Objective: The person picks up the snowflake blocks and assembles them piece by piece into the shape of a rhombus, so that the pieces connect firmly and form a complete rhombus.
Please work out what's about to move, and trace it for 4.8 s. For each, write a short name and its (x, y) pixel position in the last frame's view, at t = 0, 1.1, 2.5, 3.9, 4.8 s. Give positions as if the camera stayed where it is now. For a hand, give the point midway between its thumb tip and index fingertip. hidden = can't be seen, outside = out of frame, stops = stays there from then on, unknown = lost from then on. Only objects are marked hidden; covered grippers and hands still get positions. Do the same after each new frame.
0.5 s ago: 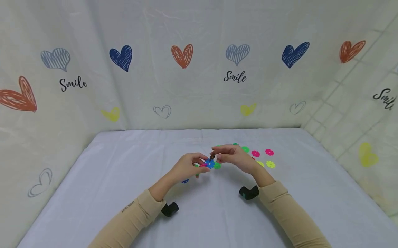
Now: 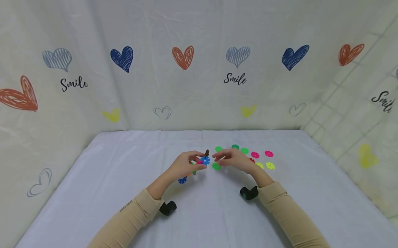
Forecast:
light green snowflake block: (216, 166) (217, 165) (212, 153) stops
right hand: (221, 160) (222, 166) (218, 150) stops

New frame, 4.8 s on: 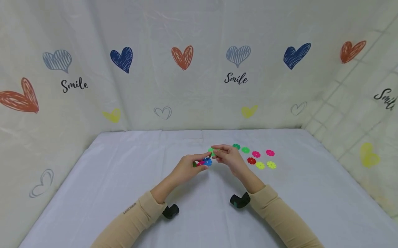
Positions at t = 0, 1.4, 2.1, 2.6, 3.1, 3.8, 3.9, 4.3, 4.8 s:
multicolored snowflake block chain: (201, 163) (196, 168) (195, 169) (195, 169) (196, 170) (196, 171) stops
light green snowflake block: (211, 152) (203, 147) (203, 148) (205, 148) (207, 149) (208, 150) (208, 152) (208, 154) (209, 156)
dark green snowflake block: (236, 146) (236, 146) (236, 146) (233, 143) (222, 139) (215, 143) (213, 144) (213, 145) (213, 148)
left hand: (215, 160) (206, 153) (206, 154) (207, 155) (209, 155) (212, 157) (212, 158) stops
right hand: (218, 149) (241, 141) (243, 147) (239, 141) (230, 138) (221, 141) (220, 141) (219, 142) (218, 145)

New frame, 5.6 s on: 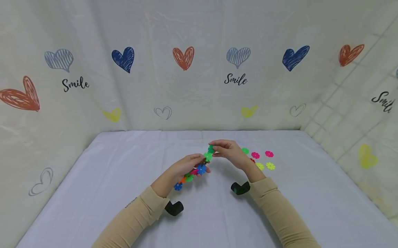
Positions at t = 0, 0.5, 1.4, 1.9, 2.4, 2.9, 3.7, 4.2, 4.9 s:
multicolored snowflake block chain: (195, 173) (195, 173) (192, 174) (193, 175) (193, 172) (198, 170) (199, 155) (197, 157) (200, 164)
brown snowflake block: (205, 163) (204, 164) (200, 164) (202, 164) (202, 162) (207, 161) (210, 152) (207, 156) (209, 165)
light green snowflake block: (208, 156) (208, 157) (207, 160) (208, 160) (208, 158) (212, 156) (216, 150) (213, 154) (215, 165)
dark green snowflake block: (211, 149) (212, 150) (209, 153) (210, 154) (210, 152) (215, 150) (222, 148) (219, 149) (223, 165)
left hand: (212, 160) (213, 160) (212, 160) (213, 161) (215, 158) (212, 158) (188, 148) (184, 148) (188, 150)
right hand: (217, 147) (218, 147) (214, 151) (216, 153) (217, 151) (222, 148) (229, 147) (227, 152) (234, 157)

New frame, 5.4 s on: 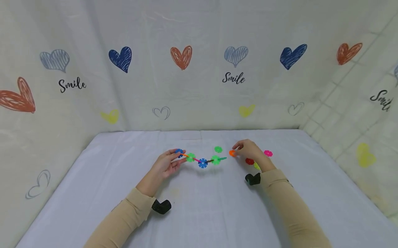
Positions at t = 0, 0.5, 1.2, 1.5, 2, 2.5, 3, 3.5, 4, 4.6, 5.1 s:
multicolored snowflake block chain: (200, 163) (200, 165) (203, 169) (205, 173) (207, 174) (209, 176) (210, 178) (212, 178) (211, 178) (207, 179) (203, 180)
brown snowflake block: (210, 161) (209, 165) (212, 170) (214, 175) (216, 177) (217, 179) (219, 180) (222, 180) (221, 182) (216, 182) (211, 183)
light green snowflake block: (216, 160) (215, 165) (219, 171) (220, 175) (222, 177) (223, 180) (225, 182) (228, 182) (227, 183) (223, 184) (218, 185)
dark green snowflake block: (223, 158) (223, 164) (226, 171) (228, 177) (229, 179) (231, 182) (232, 184) (235, 182) (234, 185) (231, 186) (226, 187)
orange snowflake block: (233, 153) (232, 153) (224, 148) (219, 149) (205, 150) (201, 154) (199, 157) (201, 158) (199, 158) (196, 158) (192, 159)
left hand: (185, 151) (185, 152) (190, 152) (193, 153) (195, 154) (197, 155) (198, 157) (199, 158) (200, 158) (196, 158) (191, 160)
right hand: (239, 152) (239, 154) (231, 148) (227, 148) (214, 151) (208, 156) (207, 158) (208, 160) (208, 160) (217, 158) (239, 159)

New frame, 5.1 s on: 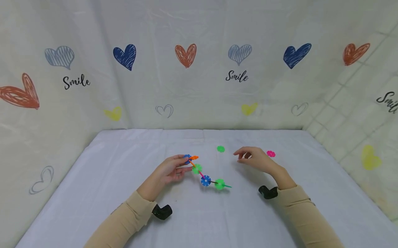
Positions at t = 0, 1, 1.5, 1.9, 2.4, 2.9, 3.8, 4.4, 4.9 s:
brown snowflake block: (213, 182) (214, 183) (215, 184) (216, 184) (217, 182) (218, 183) (217, 182) (221, 180) (222, 181)
light green snowflake block: (220, 184) (221, 185) (222, 186) (223, 185) (223, 184) (224, 185) (224, 184) (227, 180) (228, 182)
dark green snowflake block: (228, 186) (228, 186) (229, 188) (230, 188) (230, 186) (231, 186) (230, 186) (234, 181) (235, 182)
red snowflake block: (252, 161) (252, 161) (252, 162) (241, 156) (223, 154) (210, 156) (205, 160) stops
left hand: (193, 158) (193, 159) (195, 161) (196, 161) (196, 160) (197, 159) (199, 160) (200, 161) (202, 162)
right hand: (242, 159) (259, 163) (258, 161) (246, 155) (228, 152) (216, 154) (209, 157) stops

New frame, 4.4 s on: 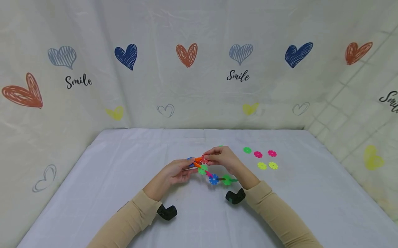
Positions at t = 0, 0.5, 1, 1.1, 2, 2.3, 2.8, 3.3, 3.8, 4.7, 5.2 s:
multicolored snowflake block chain: (212, 178) (213, 179) (214, 177) (214, 176) (206, 175) (202, 176) (201, 176) (201, 175) (202, 174) (206, 176) (208, 178)
brown snowflake block: (221, 179) (223, 180) (225, 177) (225, 176) (216, 173) (212, 176) (210, 176) (211, 174) (212, 174) (216, 176) (218, 178)
light green snowflake block: (228, 180) (228, 181) (230, 179) (230, 177) (222, 171) (218, 175) (217, 175) (217, 173) (218, 172) (224, 176) (226, 178)
dark green snowflake block: (234, 180) (235, 181) (235, 178) (236, 176) (230, 169) (226, 173) (224, 173) (225, 171) (226, 171) (231, 175) (234, 178)
orange snowflake block: (198, 160) (199, 161) (200, 162) (200, 162) (190, 165) (187, 164) (185, 164) (186, 162) (187, 162) (191, 164) (193, 164)
red snowflake block: (205, 160) (205, 161) (206, 160) (206, 161) (194, 161) (192, 161) (190, 160) (191, 159) (192, 158) (197, 160) (200, 161)
light green snowflake block: (221, 148) (221, 148) (221, 148) (221, 148) (221, 148) (221, 148) (221, 148) (219, 148) (220, 147) (210, 157) (208, 158)
left hand: (200, 160) (202, 162) (203, 161) (203, 161) (197, 161) (194, 160) (192, 160) (192, 159) (195, 157) (201, 157) (204, 157)
right hand: (210, 156) (211, 157) (210, 157) (210, 157) (224, 148) (229, 147) (229, 149) (229, 150) (228, 148) (218, 158) (216, 161)

